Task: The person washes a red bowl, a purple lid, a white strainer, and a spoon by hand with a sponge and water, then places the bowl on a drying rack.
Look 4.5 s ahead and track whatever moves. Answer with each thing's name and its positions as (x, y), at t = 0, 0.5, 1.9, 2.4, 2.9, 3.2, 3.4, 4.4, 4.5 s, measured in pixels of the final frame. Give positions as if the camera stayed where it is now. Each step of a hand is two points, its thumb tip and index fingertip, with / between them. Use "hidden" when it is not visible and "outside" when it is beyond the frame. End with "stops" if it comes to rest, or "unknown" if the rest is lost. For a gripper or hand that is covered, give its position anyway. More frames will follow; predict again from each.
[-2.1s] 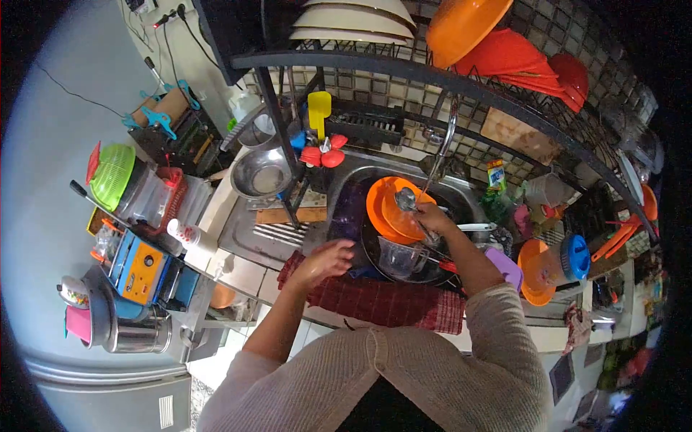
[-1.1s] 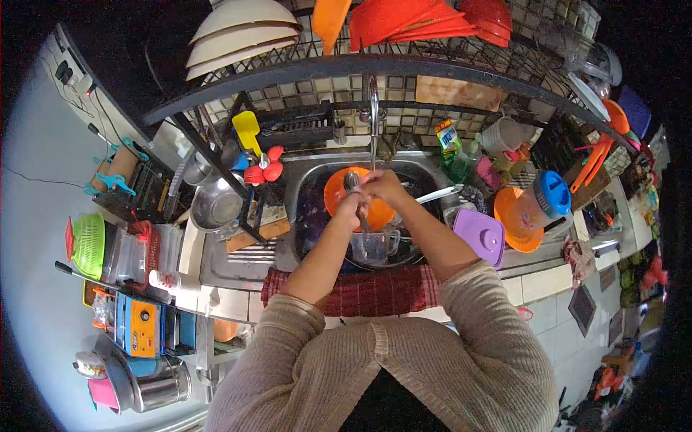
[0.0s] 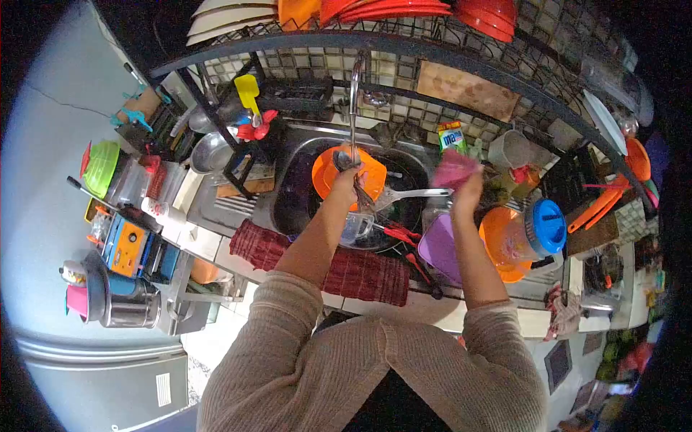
bunch of metal spoons and forks: (353, 176) (334, 167) (384, 201) (387, 200) (385, 196) (383, 201) (381, 208) (385, 199) (392, 200)
pink sponge: (455, 171) (381, 127) (420, 161) (415, 169) (428, 159) (407, 181) (402, 184) (417, 176) (426, 176)
left hand: (360, 166)/(361, 166) (343, 164)/(345, 162) (386, 200)/(385, 201) (392, 204)/(389, 197) (391, 192)/(395, 191) (396, 196)/(393, 190) (395, 201)/(388, 191) (390, 199)/(384, 191) (394, 204)/(389, 194)
right hand: (475, 166)/(463, 164) (377, 104)/(380, 99) (415, 153)/(414, 164) (407, 164)/(403, 170) (420, 156)/(419, 159) (392, 183)/(404, 172) (393, 190)/(396, 177) (404, 171)/(407, 171) (410, 168)/(411, 171)

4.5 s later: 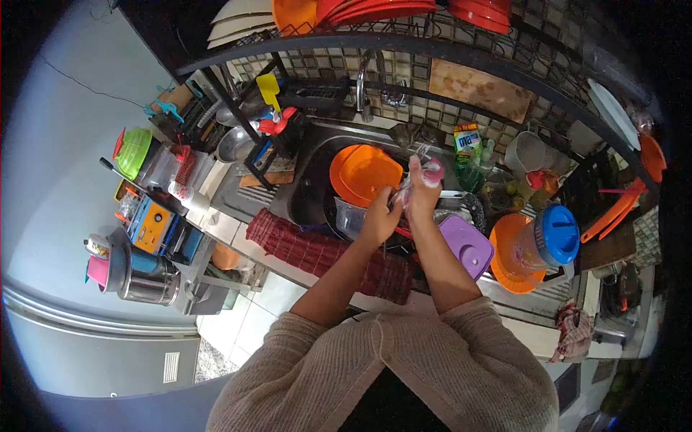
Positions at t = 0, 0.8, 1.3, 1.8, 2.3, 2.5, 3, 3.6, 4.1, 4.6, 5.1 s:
bunch of metal spoons and forks: (396, 195) (391, 198) (385, 206) (371, 195) (349, 185) (344, 200) (349, 190) (333, 195) (305, 190) (318, 190) (307, 182)
pink sponge: (429, 173) (414, 185) (415, 184) (399, 174) (397, 161) (366, 166) (406, 152) (401, 158) (432, 201) (449, 234) (446, 227)
left hand: (397, 199)/(393, 190) (393, 210)/(390, 194) (392, 215)/(385, 197) (373, 203)/(371, 189) (348, 198)/(352, 184) (343, 205)/(350, 191) (338, 196)/(348, 186) (339, 194)/(348, 192) (309, 183)/(312, 182) (317, 187)/(322, 180) (307, 174)/(313, 171)
right hand: (413, 163)/(415, 167) (403, 192)/(404, 184) (403, 184)/(403, 179) (389, 180)/(389, 170) (389, 161)/(391, 152) (355, 172)/(363, 161) (390, 155)/(397, 145) (389, 157)/(391, 156) (422, 212)/(430, 210) (439, 250)/(452, 242) (437, 242)/(454, 239)

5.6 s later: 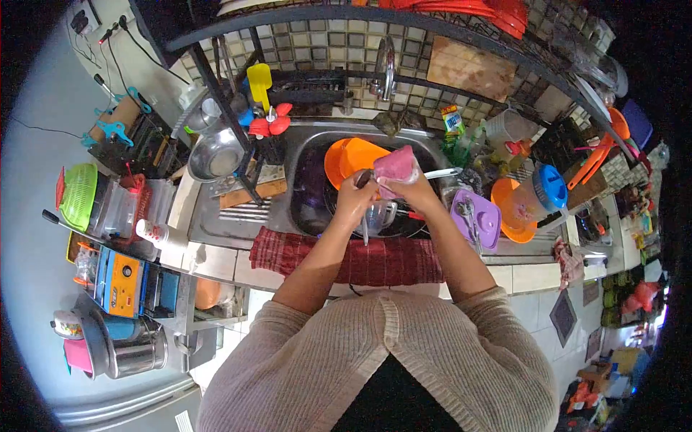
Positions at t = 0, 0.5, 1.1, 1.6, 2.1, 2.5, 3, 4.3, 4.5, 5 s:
bunch of metal spoons and forks: (363, 191) (386, 186) (375, 175) (394, 175) (396, 175) (406, 187) (414, 194) (472, 209) stops
pink sponge: (396, 167) (418, 155) (413, 163) (421, 159) (414, 157) (420, 163) (426, 164) (487, 200) (477, 189) (415, 178)
white plastic strainer ladle: (432, 175) (432, 175) (432, 175) (432, 175) (432, 175) (432, 175) (432, 175) (432, 175) (432, 175) (402, 181)
left hand: (376, 182)/(376, 181) (389, 187)/(393, 184) (379, 172)/(382, 165) (395, 178)/(393, 170) (399, 190)/(399, 183) (402, 202)/(403, 190) (407, 205)/(410, 196) (345, 192)/(341, 200) (343, 193)/(340, 200) (324, 197)/(323, 206)
right hand: (384, 181)/(388, 163) (401, 161)/(405, 153) (403, 164)/(405, 158) (410, 160)/(401, 166) (422, 149)/(410, 149) (430, 143)/(416, 152) (438, 147)/(429, 149) (484, 202)/(493, 202) (465, 185)/(475, 185) (417, 173)/(425, 175)

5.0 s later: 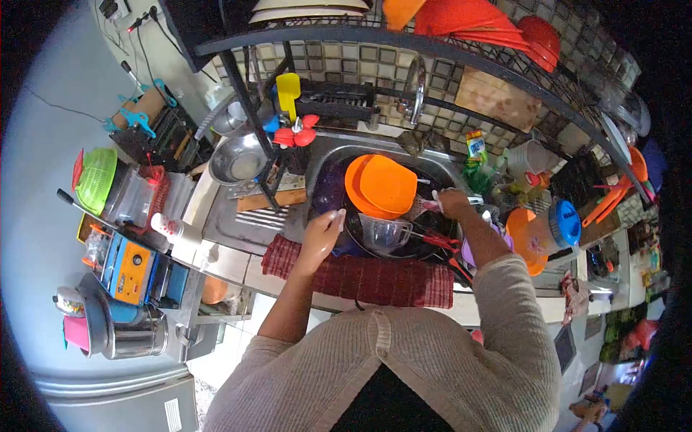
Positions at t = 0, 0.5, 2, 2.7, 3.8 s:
pink sponge: (434, 202) (472, 176) (457, 236) (477, 231) (498, 253)
white plastic strainer ladle: (421, 205) (448, 187) (404, 193) (428, 193) (488, 194)
left hand: (343, 215)/(340, 223) (367, 221)/(372, 226) (381, 161)/(391, 167) (430, 168)/(419, 173) (422, 118)/(421, 114)
right hand: (436, 197)/(444, 199) (478, 180)/(485, 172) (444, 240)/(446, 217) (475, 239)/(471, 218) (489, 262)/(501, 246)

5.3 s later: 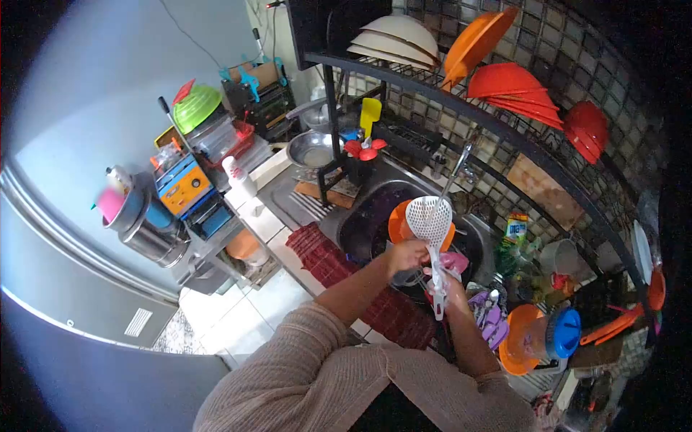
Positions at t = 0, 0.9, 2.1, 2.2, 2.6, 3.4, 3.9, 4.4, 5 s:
pink sponge: (452, 265) (433, 217) (422, 218) (433, 217) (461, 213) (437, 214) (439, 225) (450, 226) (458, 224)
white plastic strainer ladle: (430, 225) (412, 239) (413, 243) (417, 240) (427, 222) (422, 245) (425, 244) (424, 232) (446, 262)
left hand: (425, 240)/(429, 243) (401, 266)/(403, 268) (403, 265)/(405, 271) (406, 268)/(405, 272) (411, 258)/(410, 258) (409, 271)/(404, 259) (416, 267)/(409, 257) (414, 265)/(408, 254) (420, 280)/(412, 261)
right hand: (439, 268)/(427, 268) (425, 215)/(432, 208) (420, 220)/(423, 216) (429, 225)/(433, 222) (461, 208)/(460, 203) (420, 218)/(429, 210) (427, 226)/(431, 222) (437, 221)/(442, 212) (451, 223)/(447, 223)

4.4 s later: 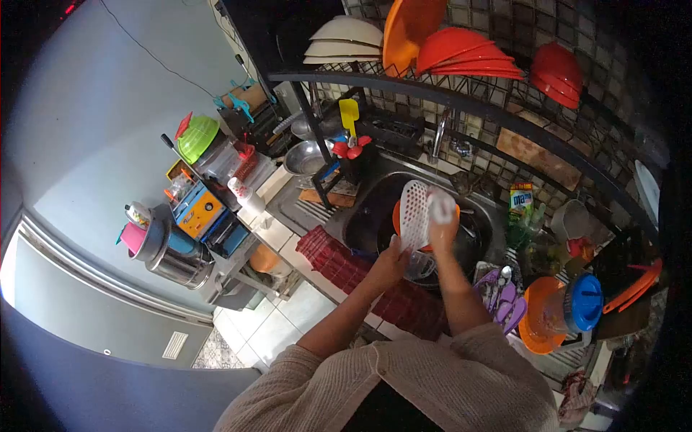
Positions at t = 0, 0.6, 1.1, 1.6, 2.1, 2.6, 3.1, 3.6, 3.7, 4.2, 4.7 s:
pink sponge: (440, 206) (450, 203) (470, 209) (455, 218) (452, 216) (458, 202) (465, 196) (454, 192) (415, 218) (414, 223) (442, 196)
white plastic strainer ladle: (414, 217) (441, 243) (432, 213) (416, 220) (415, 219) (419, 215) (420, 202) (424, 214) (436, 208) (417, 203) (415, 204)
left hand: (408, 251)/(403, 240) (416, 264)/(408, 247) (415, 247)/(408, 238) (392, 250)/(397, 236) (384, 246)/(388, 253) (382, 244)/(382, 266) (387, 242)/(395, 261) (400, 259)/(396, 250) (405, 259)/(401, 253) (401, 255)/(397, 248) (398, 256)/(393, 246)
right hand: (425, 203)/(430, 194) (442, 204)/(440, 204) (458, 194)/(462, 192) (438, 213)/(434, 194) (447, 189)/(431, 188) (439, 207)/(442, 184) (453, 188)/(456, 184) (444, 195)/(448, 192) (418, 217)/(422, 209) (407, 224)/(405, 203) (423, 201)/(425, 200)

